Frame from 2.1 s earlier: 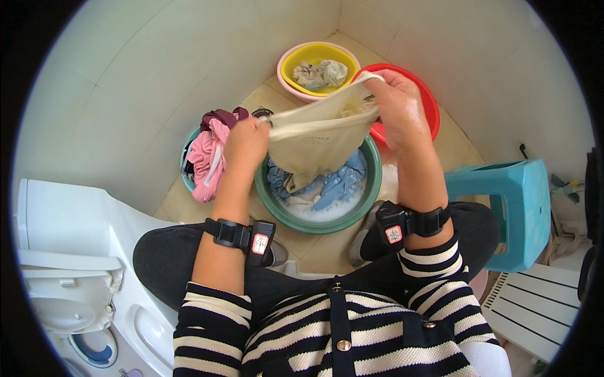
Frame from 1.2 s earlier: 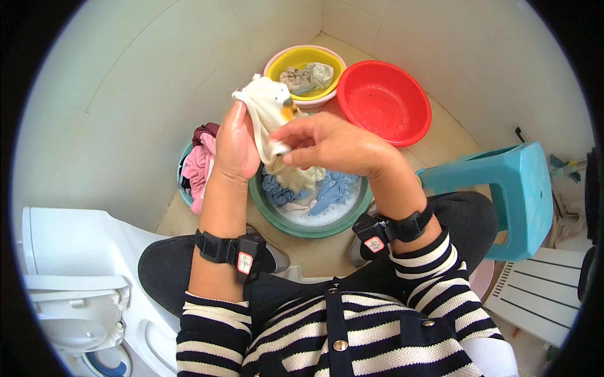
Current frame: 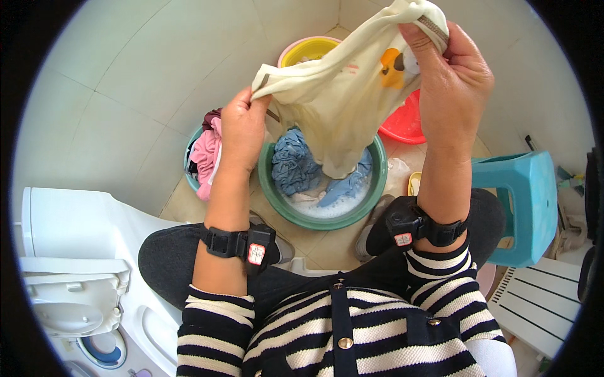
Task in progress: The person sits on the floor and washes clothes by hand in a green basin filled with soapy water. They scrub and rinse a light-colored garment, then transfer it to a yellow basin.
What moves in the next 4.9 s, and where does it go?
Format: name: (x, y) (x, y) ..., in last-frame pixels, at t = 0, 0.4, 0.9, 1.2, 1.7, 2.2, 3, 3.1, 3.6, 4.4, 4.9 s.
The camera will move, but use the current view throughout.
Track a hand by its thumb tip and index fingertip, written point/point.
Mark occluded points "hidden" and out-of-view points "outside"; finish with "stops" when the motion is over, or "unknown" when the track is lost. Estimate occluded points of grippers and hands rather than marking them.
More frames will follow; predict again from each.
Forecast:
cream shirt with orange cartoon print: (344, 94) (343, 115) (333, 129) (314, 151) (320, 140) (318, 146) (316, 141) (316, 141) (314, 147) (314, 149) (311, 145)
left hand: (267, 92)/(273, 89) (265, 84)/(274, 76) (275, 111)/(289, 111) (275, 140)/(286, 140) (277, 132)/(273, 140) (288, 150)/(286, 143) (271, 138)/(279, 136) (269, 136)/(274, 134) (299, 166)/(289, 147) (298, 146)/(299, 148) (287, 139)/(292, 143)
right hand: (408, 24)/(412, 19) (405, 42)/(408, 42) (374, 54)/(372, 56) (321, 138)/(327, 129) (301, 152)/(305, 160) (306, 148)/(299, 139) (302, 154)/(305, 147) (298, 157)/(300, 152) (325, 124)/(322, 127) (314, 132)/(315, 135) (311, 152)/(309, 151)

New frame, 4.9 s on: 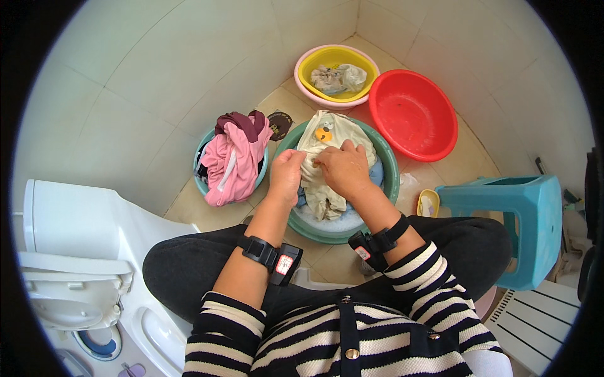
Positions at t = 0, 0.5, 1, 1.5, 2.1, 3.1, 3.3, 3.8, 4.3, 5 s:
cream shirt with orange cartoon print: (326, 158) (327, 159) (331, 169) (331, 168) (330, 169) (334, 166) (333, 166) (332, 172) (328, 170) (328, 167)
left hand: (301, 151)/(306, 155) (304, 151)/(307, 152) (302, 143)/(300, 154) (289, 138)/(304, 132) (294, 137)/(309, 133) (291, 117)/(309, 115) (275, 116)/(290, 115) (319, 144)/(320, 142) (325, 149)/(325, 156) (292, 122)/(297, 134)
right hand: (326, 166)/(323, 165) (325, 171)/(323, 170) (327, 131)/(328, 129) (317, 151)/(320, 155) (319, 156)/(317, 149) (329, 122)/(334, 124) (348, 109)/(346, 118) (339, 117)/(337, 124) (328, 128)/(324, 132) (308, 150)/(314, 155)

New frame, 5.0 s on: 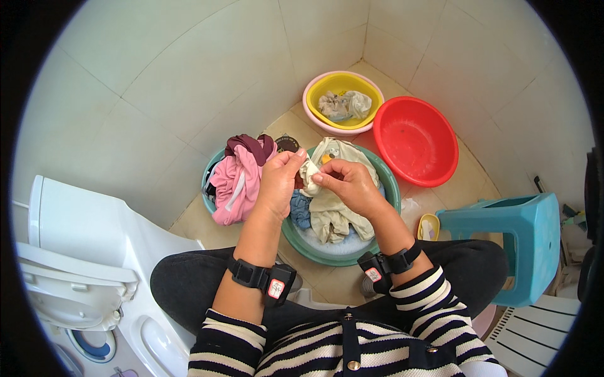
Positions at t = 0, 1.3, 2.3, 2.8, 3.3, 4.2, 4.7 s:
left hand: (301, 149)/(305, 161) (342, 199)/(341, 183) (303, 173)/(311, 174) (310, 185)/(309, 178) (303, 206)/(303, 200) (327, 197)/(329, 193) (347, 192)/(342, 194)
right hand: (316, 177)/(321, 182) (355, 149)/(349, 150) (330, 183)/(331, 182) (348, 165)/(346, 166) (365, 187)/(372, 181) (348, 192)/(352, 189) (358, 173)/(350, 176)

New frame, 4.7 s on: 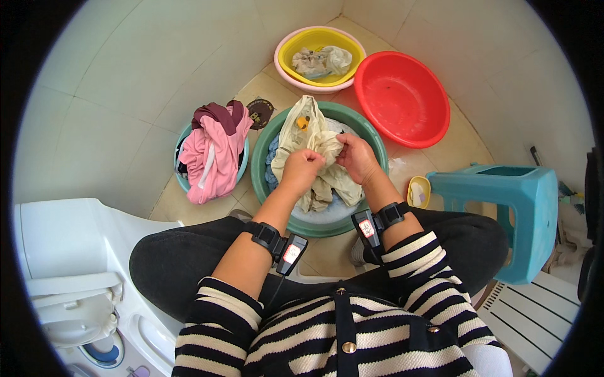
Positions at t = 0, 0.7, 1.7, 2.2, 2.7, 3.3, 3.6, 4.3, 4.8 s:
cream shirt with orange cartoon print: (316, 151) (319, 161) (316, 163) (323, 163) (331, 172) (328, 170) (327, 171) (333, 176) (332, 168)
left hand: (328, 157)/(322, 158) (296, 149)/(305, 145) (315, 161)/(326, 167) (306, 144)/(313, 145) (342, 158)/(333, 161) (327, 150)/(332, 151) (326, 153)/(333, 152) (343, 139)/(333, 134) (329, 132)/(334, 123)
right hand: (339, 134)/(330, 137) (339, 150)/(340, 156) (337, 173)/(338, 171) (360, 153)/(358, 155) (354, 140)/(353, 144) (346, 161)/(348, 163) (338, 170)/(341, 170) (359, 121)/(357, 127) (350, 128)/(354, 133)

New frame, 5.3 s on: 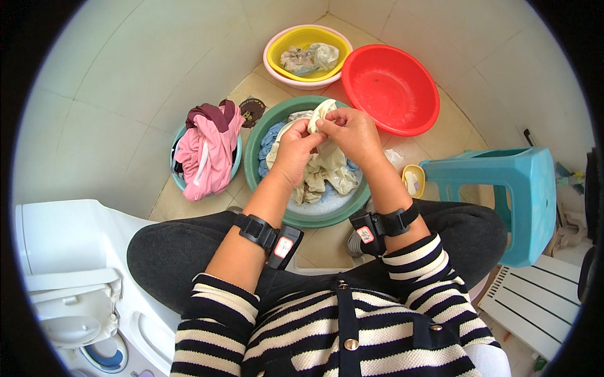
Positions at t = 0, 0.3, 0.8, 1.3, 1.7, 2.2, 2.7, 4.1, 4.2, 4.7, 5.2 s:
cream shirt with orange cartoon print: (323, 162) (318, 159) (320, 157) (319, 159) (316, 158) (317, 158) (318, 162) (318, 166) (319, 163) (319, 164) (310, 164)
left hand: (325, 133)/(325, 124) (330, 152)/(326, 138) (312, 125)/(308, 128) (304, 121)/(310, 124) (287, 116)/(300, 116) (319, 127)/(324, 134) (305, 122)/(315, 124) (316, 119)/(322, 123) (308, 118)/(316, 120) (308, 122)/(314, 118) (290, 110)/(292, 114)
right hand: (324, 123)/(329, 123) (334, 111)/(339, 118) (348, 93)/(349, 104) (329, 127)/(335, 130) (323, 134)/(327, 122) (337, 119)/(334, 115) (324, 133)/(321, 125) (328, 126)/(321, 114) (336, 123)/(330, 110) (330, 125)/(328, 117) (316, 122)/(314, 109)

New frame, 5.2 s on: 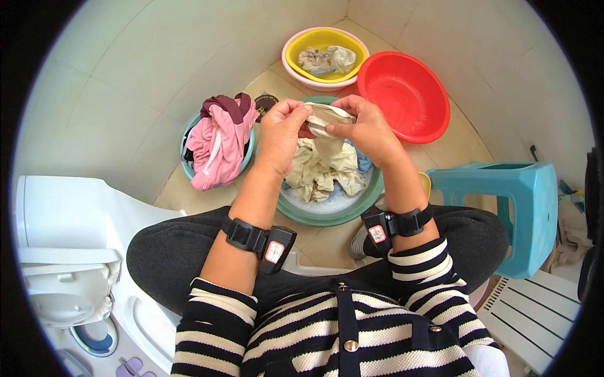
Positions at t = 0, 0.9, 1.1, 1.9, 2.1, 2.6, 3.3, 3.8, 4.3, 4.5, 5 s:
cream shirt with orange cartoon print: (324, 160) (323, 155) (323, 154) (331, 154) (319, 138) (339, 150) (339, 152) (338, 151) (308, 134) (321, 143) (308, 138)
white soap bar: (419, 187) (419, 187) (419, 187) (419, 187) (419, 187) (419, 187) (418, 187) (427, 158) (330, 128) (363, 117) (338, 108)
left hand: (309, 107)/(310, 110) (293, 151)/(288, 145) (292, 147)/(289, 141) (318, 134)/(325, 157) (321, 136)/(356, 160) (328, 120)/(345, 121) (335, 128)/(350, 131) (331, 126)/(346, 126) (326, 123)/(344, 117) (334, 134)/(350, 129) (315, 128)/(340, 124)
right hand: (333, 120)/(332, 108) (360, 116)/(350, 114) (360, 117)/(346, 118) (344, 122)/(342, 127) (343, 123)/(330, 124) (397, 149)/(395, 156) (411, 189)/(414, 191) (418, 157)/(421, 159) (323, 134)/(328, 121) (353, 113)/(357, 110) (332, 109)/(331, 104)

